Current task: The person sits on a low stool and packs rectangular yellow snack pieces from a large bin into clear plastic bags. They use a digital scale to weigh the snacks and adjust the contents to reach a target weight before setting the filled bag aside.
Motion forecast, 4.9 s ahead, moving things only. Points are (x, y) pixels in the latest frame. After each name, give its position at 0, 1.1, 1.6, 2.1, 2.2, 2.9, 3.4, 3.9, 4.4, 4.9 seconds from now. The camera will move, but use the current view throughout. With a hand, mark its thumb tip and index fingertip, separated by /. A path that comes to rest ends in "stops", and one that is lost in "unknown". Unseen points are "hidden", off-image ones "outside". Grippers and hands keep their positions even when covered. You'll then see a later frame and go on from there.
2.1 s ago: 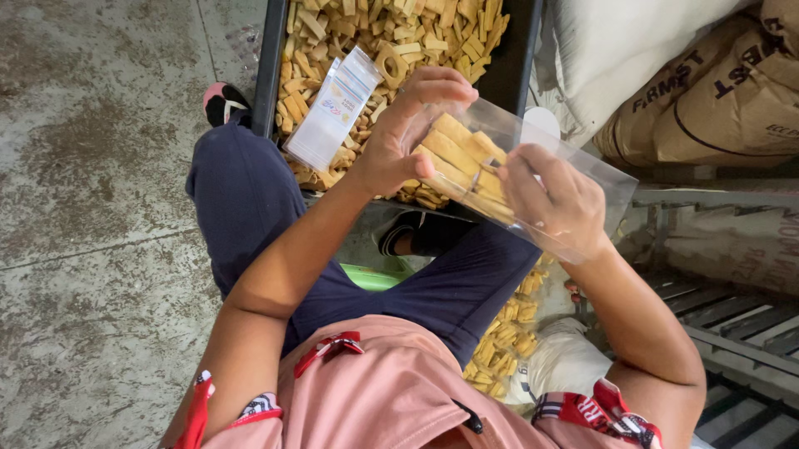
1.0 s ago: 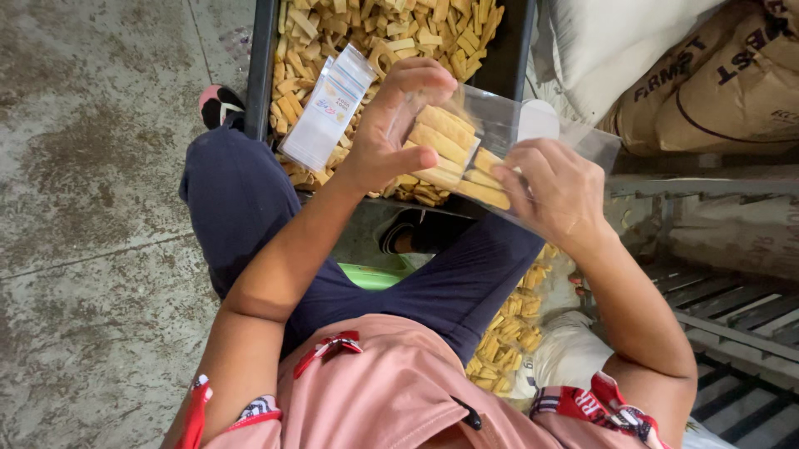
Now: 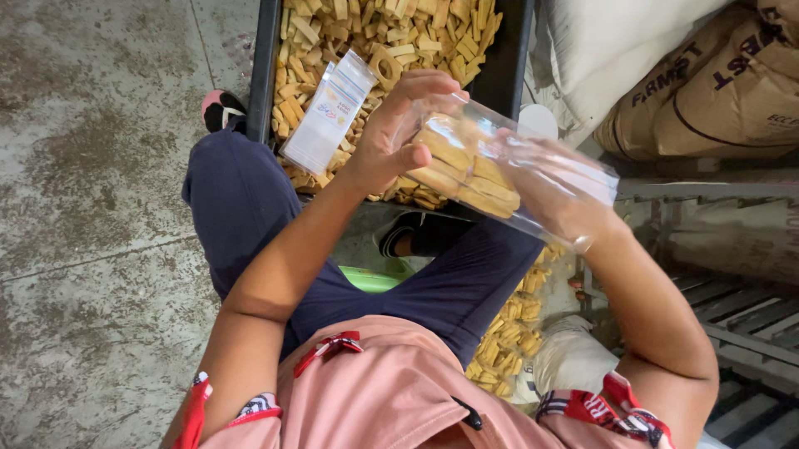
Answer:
left hand: (422, 157)/(448, 89) (417, 136)/(443, 84) (432, 162)/(463, 109) (420, 150)/(447, 94) (422, 149)/(451, 91) (419, 151)/(450, 93) (424, 160)/(450, 100) (419, 161)/(443, 93) (434, 186)/(460, 108) (444, 174)/(463, 105)
right hand: (511, 176)/(494, 153) (500, 174)/(502, 157) (486, 190)/(466, 172) (501, 203)/(496, 189) (491, 200)/(496, 187) (484, 189)/(473, 166) (480, 188)/(462, 167) (493, 190)/(504, 171) (504, 156)/(517, 141) (496, 148)/(480, 127)

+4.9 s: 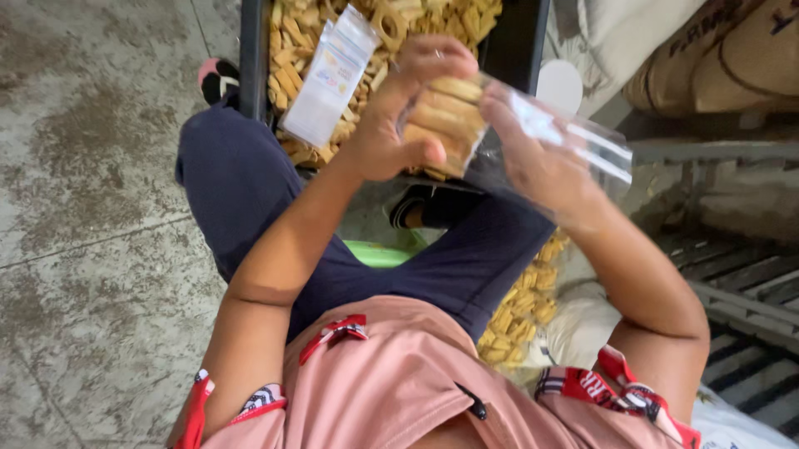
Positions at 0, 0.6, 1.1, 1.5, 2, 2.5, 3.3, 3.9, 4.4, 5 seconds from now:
clear plastic bag of yellow snack sticks: (502, 143) (450, 76) (453, 78) (456, 78) (457, 78) (447, 76) (452, 80) (449, 80) (467, 107) (495, 160)
handful of yellow snack sticks: hidden hidden hidden hidden hidden hidden hidden hidden (641, 161) (478, 147)
left hand: (444, 152)/(466, 72) (334, 84)/outside (353, 74)/(348, 1) (357, 65)/outside (366, 68)/outside (353, 64)/(360, 3) (357, 66)/(359, 3) (357, 68)/(355, 1) (377, 95)/(391, 32) (406, 135)/(448, 73)
right hand: (504, 120)/(486, 97) (448, 131)/(441, 114) (451, 153)/(441, 135) (447, 162)/(450, 158) (452, 157)/(448, 123) (442, 155)/(443, 138) (448, 143)/(440, 132) (439, 148)/(438, 134) (613, 166)/(627, 147) (460, 157)/(468, 126)

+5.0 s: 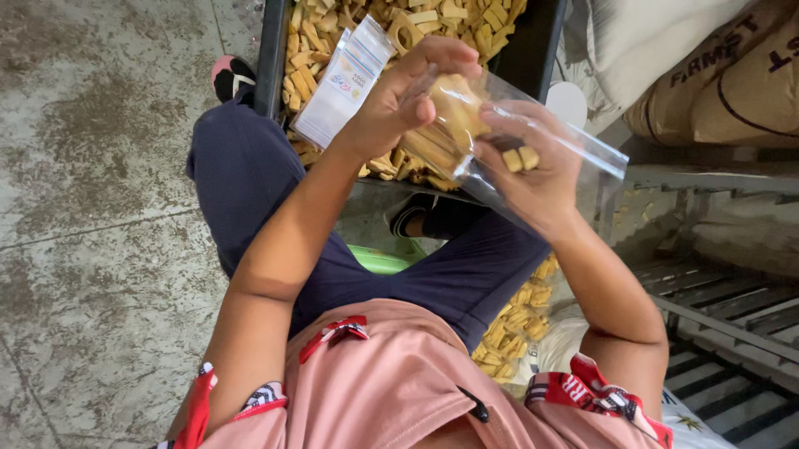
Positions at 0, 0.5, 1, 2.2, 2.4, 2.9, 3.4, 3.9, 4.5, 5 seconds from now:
clear plastic bag of yellow snack sticks: (509, 147) (505, 145) (506, 148) (505, 152) (506, 152) (501, 152) (502, 137) (504, 141) (500, 178) (503, 146)
handful of yellow snack sticks: (493, 135) (486, 132) (483, 143) (488, 153) (486, 156) (495, 161) (496, 160) (502, 163) (505, 152) (507, 143)
left hand: (427, 115)/(468, 61) (432, 113)/(464, 66) (436, 107)/(468, 70) (429, 110)/(467, 67) (435, 112)/(471, 68) (434, 111)/(472, 71) (423, 97)/(461, 56) (419, 99)/(459, 60) (433, 133)/(478, 89) (415, 135)/(460, 67)
right hand: (475, 143)/(484, 114) (484, 135)/(484, 117) (475, 164)/(467, 132) (475, 159)/(477, 140) (470, 165)/(464, 155) (472, 158)/(484, 141) (491, 178)/(500, 130) (492, 179)/(493, 150) (463, 182)/(451, 164) (516, 157)/(529, 140)

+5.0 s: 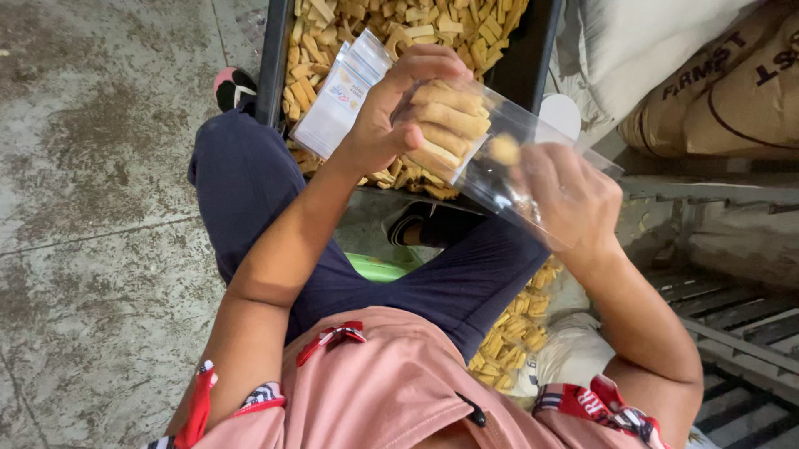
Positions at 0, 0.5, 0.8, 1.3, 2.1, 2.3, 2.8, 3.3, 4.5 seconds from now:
clear plastic bag of yellow snack sticks: (499, 152) (503, 158) (499, 157) (507, 166) (506, 156) (511, 148) (452, 85) (457, 77) (481, 129)
handful of yellow snack sticks: (503, 150) (514, 119) (488, 116) (484, 110) (461, 99) (460, 87) hidden hidden hidden
left hand: (415, 140)/(458, 77) (411, 150)/(454, 74) (411, 147)/(451, 71) (418, 150)/(461, 79) (432, 138)/(470, 81) (418, 124)/(453, 71) (320, 69)/(352, 11) (335, 65)/(364, 15) (391, 115)/(426, 66)
right hand: (512, 163)/(525, 147) (530, 146)/(524, 140) (508, 186)/(507, 173) (517, 151)/(501, 128) (501, 135)/(489, 107) (499, 151)/(470, 112) (471, 167)/(469, 155) (472, 149)/(469, 138) (479, 133)/(463, 110)

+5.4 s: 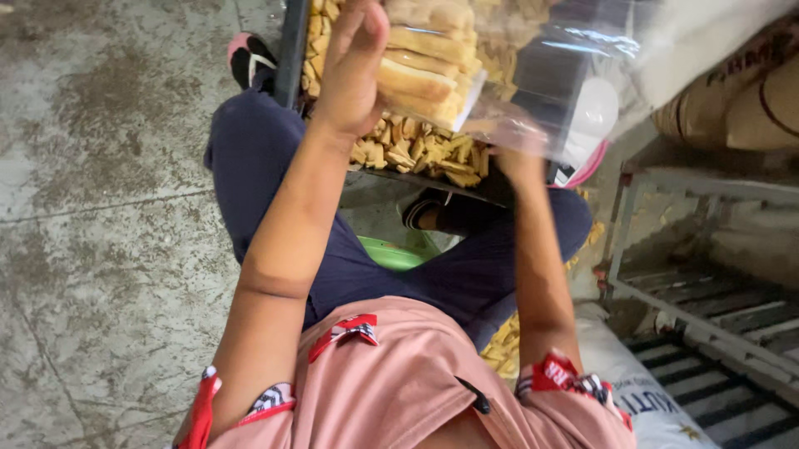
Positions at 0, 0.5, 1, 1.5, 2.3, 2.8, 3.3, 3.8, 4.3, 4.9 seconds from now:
clear plastic bag of yellow snack sticks: (489, 69) (524, 135) (519, 110) (498, 78) (525, 129) (525, 170) (523, 126) (496, 89) (500, 87) (499, 79)
yellow snack stick: hidden (497, 115) (458, 83) hidden hidden hidden hidden hidden hidden hidden
yellow snack stick: hidden hidden hidden hidden (536, 113) (504, 122) hidden hidden hidden hidden
left hand: (364, 24)/(386, 33) (441, 72)/(487, 30) (410, 64)/(446, 38) (364, 32)/(387, 41) (432, 65)/(484, 25) (454, 126)/(512, 81) (415, 77)/(458, 62) (360, 33)/(392, 15) (374, 31)/(396, 17) (375, 27)/(397, 7)
right hand: (501, 125)/(501, 113) (514, 149)/(526, 114) (536, 161)/(530, 142) (459, 123)/(454, 104) (570, 150)/(575, 125) (528, 162)/(520, 143) (582, 157)/(567, 123) (446, 160)/(451, 150) (457, 155)/(467, 130) (468, 140)/(477, 119)

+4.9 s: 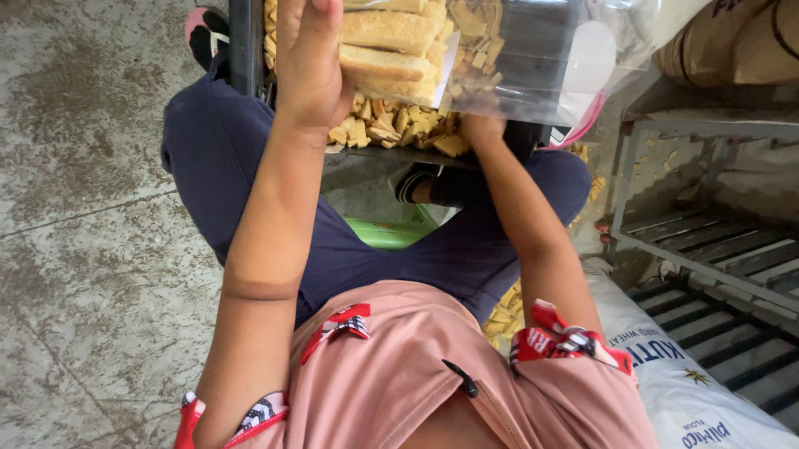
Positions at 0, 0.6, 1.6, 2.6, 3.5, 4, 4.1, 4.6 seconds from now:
clear plastic bag of yellow snack sticks: (472, 57) (480, 52) (492, 116) (492, 145) (499, 134) (502, 148) (504, 156) (510, 159)
small bunch of yellow snack sticks: hidden hidden (542, 140) (487, 178) (489, 160) (496, 169) (487, 188) (488, 195)
left hand: (323, 6)/outside (321, 2)/(354, 1) (350, 51)/(421, 22) (365, 81)/(439, 51) (384, 95)/(445, 43) (385, 95)/(454, 52) (396, 106)/(463, 58) (399, 114)/(460, 66)
right hand: (455, 113)/(464, 89) (457, 106)/(470, 88) (509, 165)/(527, 112) (536, 133)/(505, 101) (515, 137)/(517, 104) (529, 124)/(554, 109) (523, 123)/(534, 110) (507, 139)/(513, 117)

